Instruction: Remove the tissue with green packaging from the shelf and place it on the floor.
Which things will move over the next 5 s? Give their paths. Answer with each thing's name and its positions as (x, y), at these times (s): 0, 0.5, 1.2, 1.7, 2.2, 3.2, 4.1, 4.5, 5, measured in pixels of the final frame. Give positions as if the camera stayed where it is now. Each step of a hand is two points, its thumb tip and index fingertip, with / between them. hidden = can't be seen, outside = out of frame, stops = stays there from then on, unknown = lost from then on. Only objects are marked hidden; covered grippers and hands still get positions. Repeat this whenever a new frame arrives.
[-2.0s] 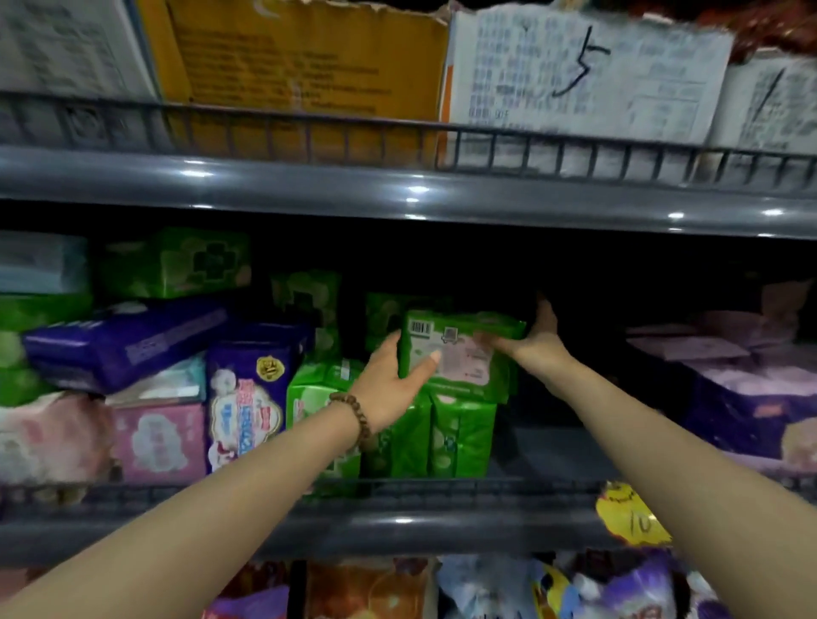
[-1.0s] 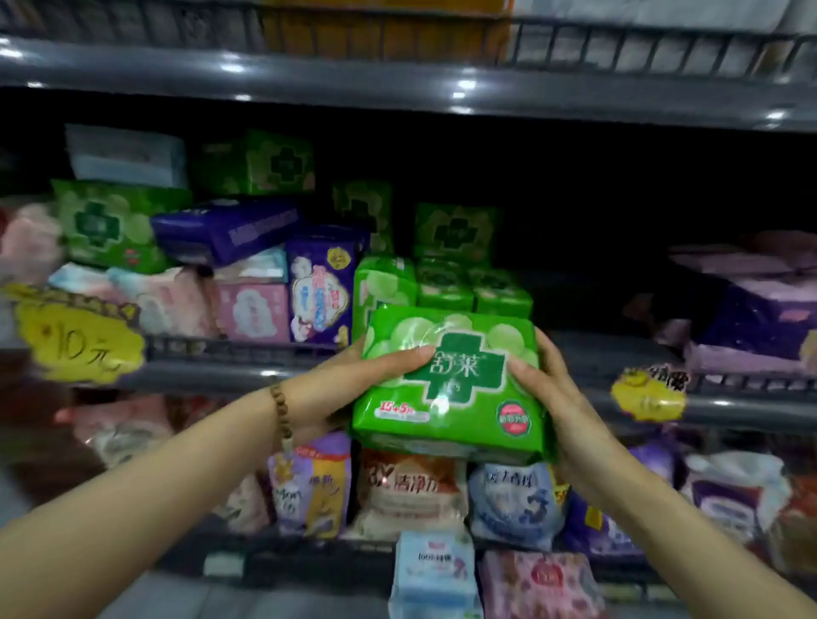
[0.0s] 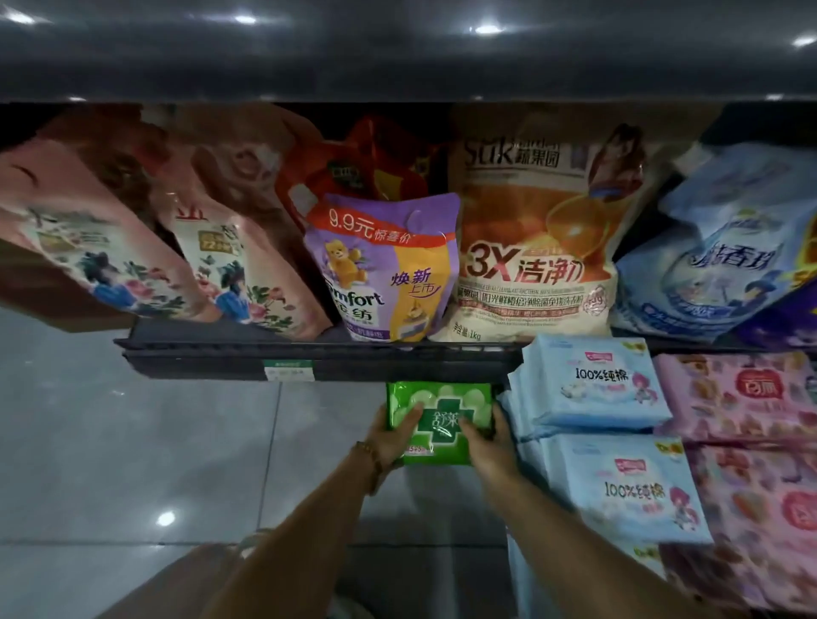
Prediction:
green tissue pack: (440, 422) (441, 428) (468, 537) stops
pair of green tissue packs: outside outside outside outside outside hidden hidden outside (421, 480)
left hand: (426, 407)/(421, 408) (403, 420)/(384, 412) unknown

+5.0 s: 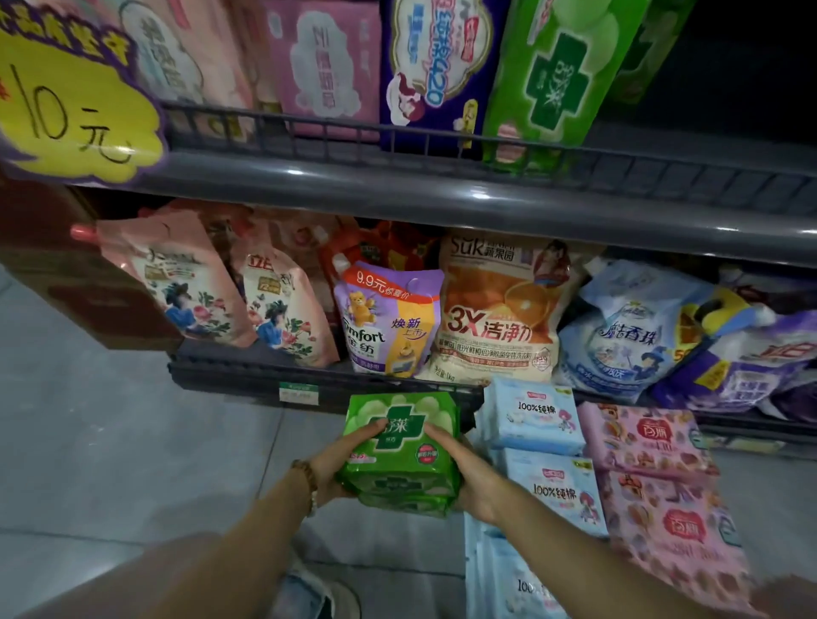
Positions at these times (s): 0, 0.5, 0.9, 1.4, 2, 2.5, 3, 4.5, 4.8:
pair of green tissue packs: (401, 447) (425, 423) (426, 429) (576, 545) (576, 545) (576, 545) (576, 545) (576, 545) hidden
pair of green tissue packs: (559, 77) (559, 77) (559, 77) (559, 77) (597, 61) outside (620, 170) (456, 400) (456, 400)
left hand: (387, 422)/(394, 437) (417, 417)/(408, 408) (413, 415)/(387, 409) (451, 285)/(428, 219) outside outside (668, 5)/(598, 79) (458, 357)/(424, 314) (690, 39)/(632, 2)
right hand: (418, 427)/(408, 435) (437, 412)/(470, 406) (444, 425)/(459, 420) (534, 325)/(532, 287) outside outside (731, 26)/(623, 84) (506, 347)/(506, 327) (767, 69)/(736, 53)

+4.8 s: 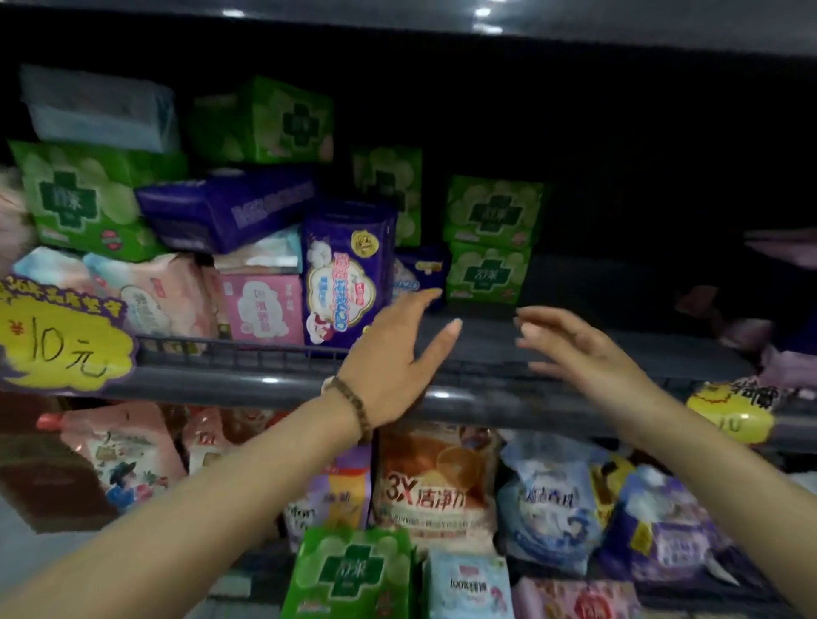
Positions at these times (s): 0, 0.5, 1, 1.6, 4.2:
pair of green tissue packs: (492, 240) (492, 240) (490, 240) (532, 260) outside
left hand: (459, 323)/(442, 287) (498, 254)/(477, 220) (490, 250)/(470, 209) (522, 227)/(486, 197) outside
right hand: (522, 328)/(510, 313) (521, 242)/(545, 242) (506, 228)/(524, 228) (552, 255)/(561, 241) outside

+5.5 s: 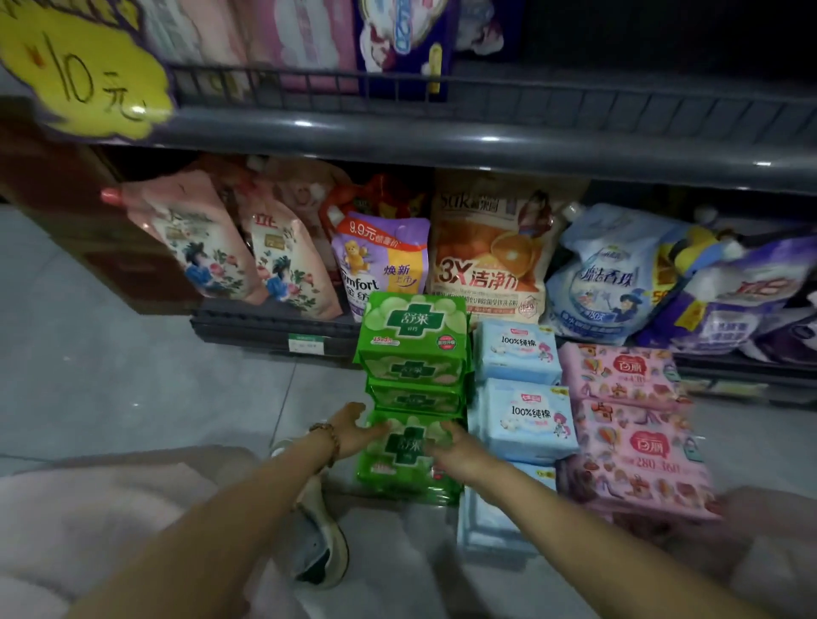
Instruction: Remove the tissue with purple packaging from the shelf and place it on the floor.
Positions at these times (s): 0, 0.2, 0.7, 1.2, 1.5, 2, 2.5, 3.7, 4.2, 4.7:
pair of purple tissue packs: (406, 45) (406, 45) (406, 45) (406, 45) outside outside outside outside (246, 293) (298, 377)
left hand: (389, 420)/(360, 400) (370, 381)/(356, 348) (411, 19)/outside outside outside outside outside outside/(320, 3) unknown
right hand: (426, 440)/(434, 421) (457, 408)/(455, 379) (498, 61)/(514, 2) outside outside outside outside (584, 52)/(491, 89) (262, 291)/(287, 286) (317, 371)/(327, 385)

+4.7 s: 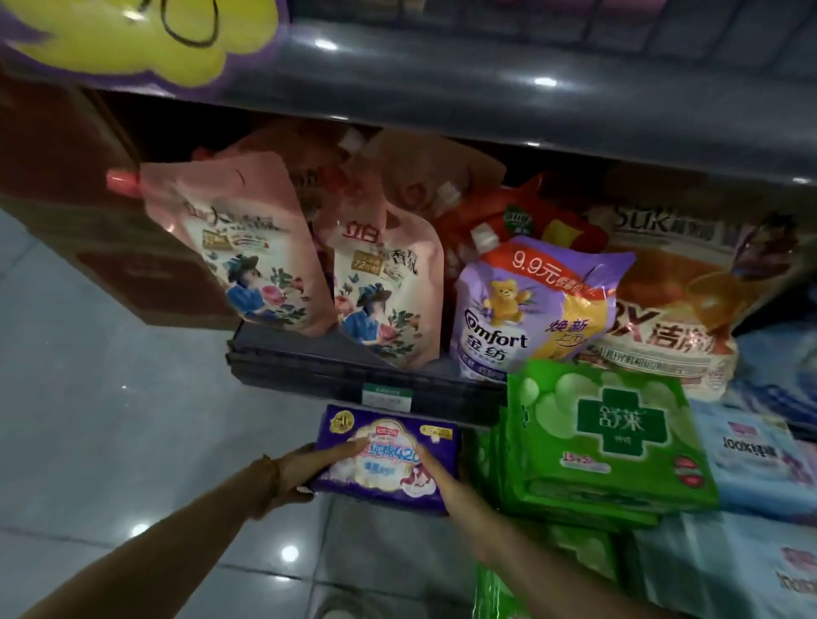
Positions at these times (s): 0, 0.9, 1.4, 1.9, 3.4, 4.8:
pair of purple tissue packs: (386, 457) (414, 459) (446, 514) stops
left hand: (368, 450)/(358, 458) (377, 450)/(337, 428) (436, 281)/(419, 201) unknown
right hand: (412, 448)/(414, 458) (409, 453)/(450, 413) (618, 284)/(551, 241) unknown

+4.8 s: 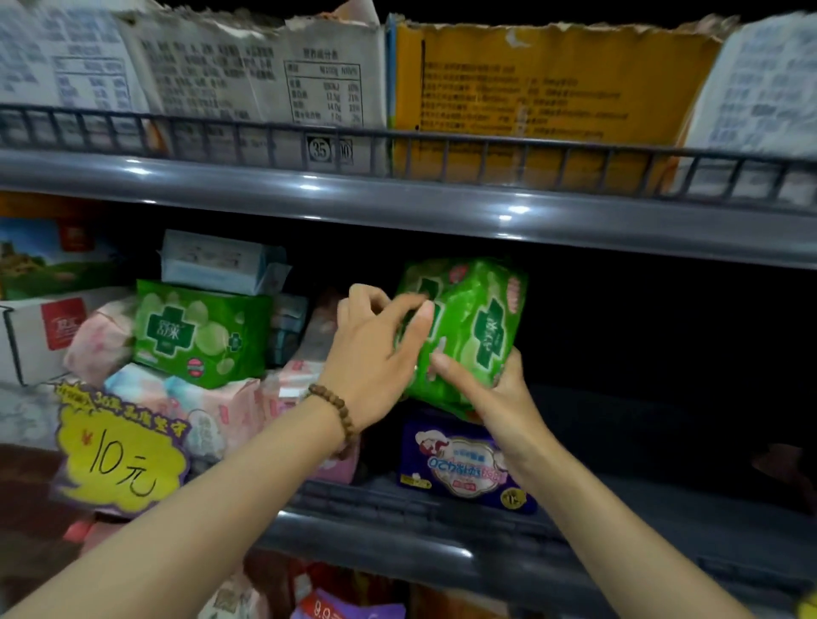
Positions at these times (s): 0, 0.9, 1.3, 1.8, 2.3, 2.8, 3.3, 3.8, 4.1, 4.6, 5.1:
pair of green tissue packs: (462, 332) outside outside outside stops
green tissue pack: (443, 330) (443, 330) (443, 330) (443, 330) (443, 330) (443, 330) (435, 336) (446, 371) (437, 589) outside outside
left hand: (437, 307)/(435, 326) outside outside outside (381, 568)/(385, 508) (416, 373)/(390, 341) (416, 386)/(393, 346) (411, 335)/(377, 295) (384, 536)/(400, 479) outside outside
right hand: (434, 367)/(467, 333) outside outside outside outside/(479, 589) (450, 346)/(487, 325) (418, 345)/(451, 337) (446, 374)/(455, 352) (438, 595)/(425, 534) outside outside

